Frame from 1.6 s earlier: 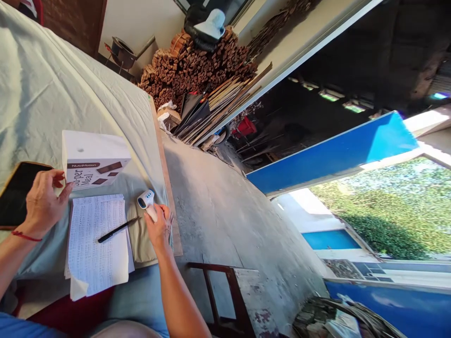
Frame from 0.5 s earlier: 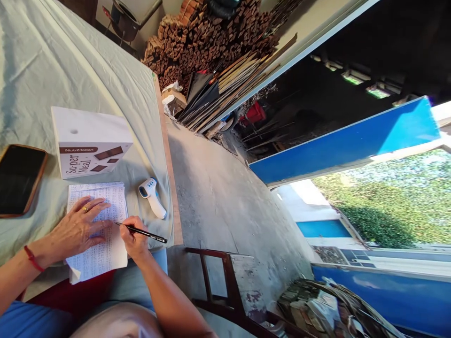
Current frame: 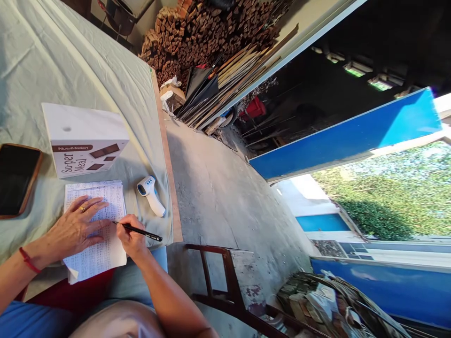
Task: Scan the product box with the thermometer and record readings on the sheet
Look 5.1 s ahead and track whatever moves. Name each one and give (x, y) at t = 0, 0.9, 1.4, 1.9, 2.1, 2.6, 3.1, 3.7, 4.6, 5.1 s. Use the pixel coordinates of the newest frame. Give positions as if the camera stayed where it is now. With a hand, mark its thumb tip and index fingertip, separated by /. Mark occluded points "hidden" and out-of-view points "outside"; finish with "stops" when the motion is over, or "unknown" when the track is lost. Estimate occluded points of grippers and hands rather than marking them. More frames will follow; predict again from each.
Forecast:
black pen: (138, 230) (139, 230) (139, 231) (138, 230) (138, 234) (142, 231) (142, 231) (142, 230) (144, 226) (102, 193)
left hand: (102, 233)/(110, 224) (102, 233)/(109, 223) (103, 232)/(110, 222) (103, 231)/(110, 221) (105, 232)/(110, 222) (107, 235)/(110, 222) (102, 230)/(110, 222) (102, 231)/(110, 222) (80, 191)/(61, 189) unknown
right hand: (119, 225)/(119, 228) (120, 224)/(120, 228) (119, 224)/(120, 228) (120, 224)/(120, 228) (120, 226)/(120, 230) (122, 225)/(121, 227) (121, 225)/(121, 226) (123, 224)/(122, 225) (135, 212)/(130, 208) (139, 201)/(141, 189)

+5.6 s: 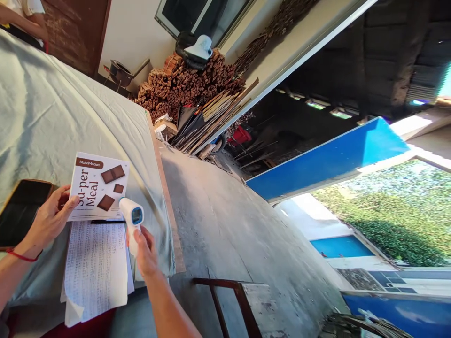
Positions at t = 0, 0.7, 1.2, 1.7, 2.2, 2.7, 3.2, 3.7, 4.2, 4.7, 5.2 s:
white Super Meal product box: (99, 187) (98, 185) (99, 186) (99, 186) (92, 176) (97, 174) stops
white infrared thermometer: (133, 223) (114, 221) (115, 221) (115, 221) (153, 214) (157, 218) stops
black pen: (109, 222) (109, 222) (109, 222) (109, 222) (109, 222) (118, 222) (160, 248) stops
left hand: (80, 197)/(73, 187) (82, 200)/(80, 190) (82, 201)/(80, 190) (81, 200)/(79, 189) (79, 201)/(64, 179) (91, 216)/(87, 215) (113, 263)/(120, 247) stops
right hand: (134, 229)/(127, 236) (115, 225)/(110, 235) (117, 225)/(111, 236) (115, 227)/(110, 237) (150, 221)/(155, 217) (130, 227)/(124, 226) (131, 251)/(130, 253) stops

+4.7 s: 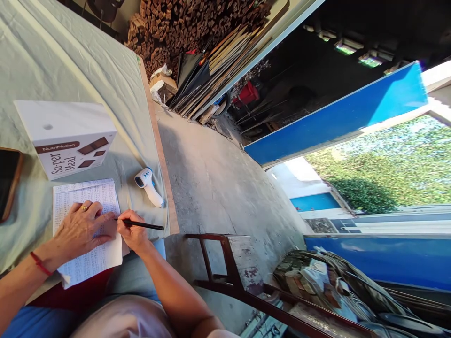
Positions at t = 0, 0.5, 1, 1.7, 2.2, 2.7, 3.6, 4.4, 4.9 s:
white Super Meal product box: (68, 139) (68, 139) (68, 139) (68, 139) (68, 139) (71, 146) (77, 157) (78, 157) (58, 142)
white infrared thermometer: (149, 186) (149, 186) (149, 186) (149, 186) (149, 186) (149, 186) (101, 195) (99, 197) (136, 183)
black pen: (140, 223) (142, 223) (140, 223) (140, 223) (143, 228) (72, 204) stops
left hand: (106, 231)/(113, 216) (107, 230)/(113, 216) (106, 231)/(113, 216) (107, 230)/(113, 216) (84, 202)/(78, 196) unknown
right hand: (118, 221)/(117, 223) (120, 221)/(119, 223) (120, 220)/(119, 222) (121, 220)/(121, 222) (129, 209)/(126, 207) (121, 199)/(119, 189) (103, 198)/(102, 212) (100, 200)/(99, 210) (131, 191)/(137, 186)

